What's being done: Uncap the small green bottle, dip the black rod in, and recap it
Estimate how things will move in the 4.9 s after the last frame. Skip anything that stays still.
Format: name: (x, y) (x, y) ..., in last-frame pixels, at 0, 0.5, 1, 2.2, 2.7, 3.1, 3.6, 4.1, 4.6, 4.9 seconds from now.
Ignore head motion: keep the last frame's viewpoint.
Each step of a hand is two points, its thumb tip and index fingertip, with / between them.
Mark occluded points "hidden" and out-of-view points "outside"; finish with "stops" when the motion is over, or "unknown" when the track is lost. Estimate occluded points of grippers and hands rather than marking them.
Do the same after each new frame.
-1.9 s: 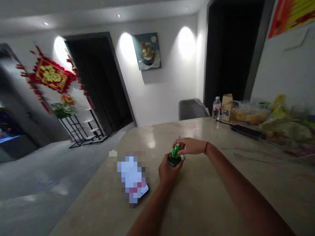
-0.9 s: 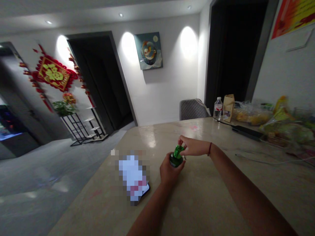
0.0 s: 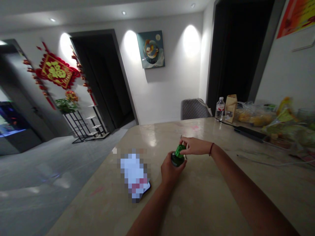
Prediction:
shiny green bottle cap: (180, 151) (181, 148) (190, 138) (201, 144) stops
short white stick: hidden hidden (182, 151) (182, 151) (182, 151) (181, 149) (184, 140) (180, 136) (176, 141) (175, 147)
right hand: (181, 154)/(180, 148) (182, 152)/(180, 146) (191, 141)/(189, 136) (200, 147)/(201, 139) (181, 152)/(184, 151) (187, 154)/(188, 155) (185, 133)/(186, 134) (183, 129)/(182, 129) (176, 136)/(175, 136) (175, 145)/(175, 146)

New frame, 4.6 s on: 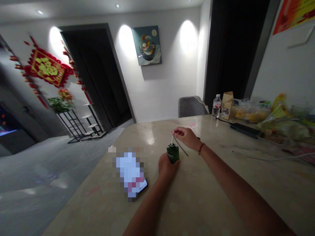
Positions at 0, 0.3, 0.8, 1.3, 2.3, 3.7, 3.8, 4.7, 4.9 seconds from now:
thin black rod: (181, 146) (181, 146) (181, 146) (181, 146) (180, 137) (185, 121) (186, 122) (183, 128) (180, 131)
short white stick: (172, 139) (172, 145) (172, 145) (172, 146) hidden hidden hidden hidden hidden
left hand: (178, 161)/(172, 155) (178, 162)/(173, 156) (178, 161)/(173, 156) (178, 161)/(173, 155) (178, 159)/(169, 149) (170, 152)/(167, 149) stops
right hand: (173, 134)/(172, 134) (172, 143)/(172, 144) (172, 144)/(172, 144) (178, 139)/(177, 140) (182, 146)/(180, 142) (196, 113)/(194, 112) (195, 114)/(193, 113) (188, 119)/(186, 120) (181, 126)/(180, 128)

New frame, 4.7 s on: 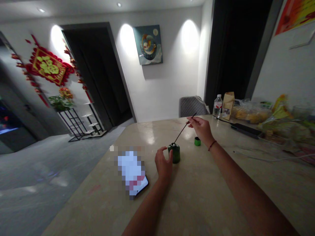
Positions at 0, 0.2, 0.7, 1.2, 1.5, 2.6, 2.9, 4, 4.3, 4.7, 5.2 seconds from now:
small dark green bottle: (174, 153) (174, 153) (174, 154) (174, 153) (172, 153) (179, 139) (177, 137) (175, 135) stops
thin black rod: (185, 128) (181, 130) (179, 133) (177, 131) (177, 131) (179, 122) (176, 121) (174, 119) stops
left hand: (171, 151)/(167, 148) (170, 152)/(166, 148) (169, 151)/(167, 148) (159, 151)/(162, 149) (155, 151)/(158, 151) (158, 152)/(163, 153) (160, 152)/(165, 156) (163, 153)/(161, 160) (166, 156)/(164, 162) (171, 159)/(171, 147) (173, 160)/(171, 147)
right hand: (189, 119)/(187, 119) (182, 125)/(180, 127) (178, 130)/(177, 133) (171, 154)/(170, 143) (168, 158)/(171, 145) (180, 146)/(182, 136) (179, 143)/(179, 137) (188, 149)/(186, 146) (191, 150)/(187, 137) (191, 153)/(180, 142) (189, 153)/(182, 141)

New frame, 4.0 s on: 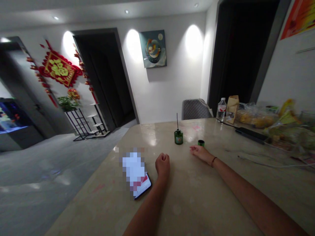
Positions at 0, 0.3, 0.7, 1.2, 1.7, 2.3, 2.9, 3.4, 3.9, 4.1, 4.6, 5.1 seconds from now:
shiny green bottle cap: (201, 144) (201, 144) (201, 144) (201, 144) hidden hidden hidden hidden (189, 134) (185, 126) (181, 123) (179, 129)
thin black rod: (178, 122) (178, 122) (178, 122) (178, 122) (178, 122) (179, 118) (192, 148) (192, 155) stops
short white stick: hidden hidden hidden hidden hidden (178, 127) (196, 156) (193, 159) stops
left hand: (167, 155)/(164, 162) (169, 158)/(168, 164) (175, 161)/(175, 149) (176, 162)/(175, 149) (177, 162)/(177, 162) stops
right hand: (191, 151)/(189, 149) (194, 153)/(191, 140) (195, 156)/(184, 144) (192, 155)/(185, 143) (179, 130)/(181, 128) (179, 122)/(177, 125) (190, 147)/(191, 149) (195, 143)/(193, 142) (187, 129)/(188, 133) (188, 122)/(183, 126) (177, 124)/(179, 123) (176, 132)/(180, 127)

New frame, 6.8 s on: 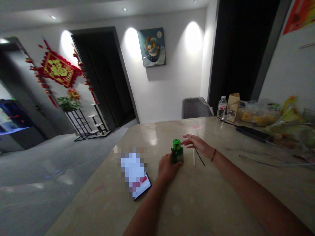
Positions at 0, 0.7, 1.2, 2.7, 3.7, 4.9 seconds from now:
small dark green bottle: (177, 155) (177, 154) (178, 155) (173, 143) (173, 143) (173, 147)
shiny green bottle cap: (177, 144) (177, 144) (177, 144) (172, 133) (172, 133) (172, 136)
left hand: (180, 163)/(175, 155) (180, 163)/(175, 155) (180, 163)/(175, 155) (181, 165)/(173, 155) (164, 148)/(168, 162) (170, 155)/(162, 147)
right hand: (187, 135)/(183, 138) (183, 139)/(179, 140) (177, 151)/(177, 145) (194, 151)/(193, 152) (191, 138)/(195, 150) (169, 140)/(168, 134)

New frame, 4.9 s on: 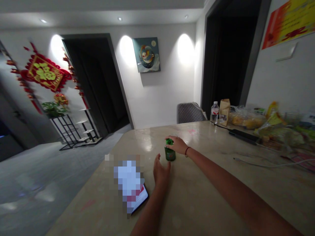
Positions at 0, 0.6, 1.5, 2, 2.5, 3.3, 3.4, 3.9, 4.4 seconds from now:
small dark green bottle: (170, 153) (178, 162) (172, 162) (173, 163) (174, 164) (174, 163) stops
shiny green bottle cap: (169, 142) (176, 149) (172, 152) (176, 155) (177, 156) (176, 154) (176, 153) (173, 152) (183, 140)
left hand: (168, 162)/(159, 154) (179, 168)/(169, 154) (180, 165)/(172, 159) stops
right hand: (166, 146)/(165, 140) (171, 150)/(176, 149) (167, 155)/(171, 154) (173, 156)/(173, 147) (177, 161)/(175, 153) (176, 157)/(174, 146) (175, 158)/(174, 150) (173, 159)/(169, 147) (179, 143)/(183, 138)

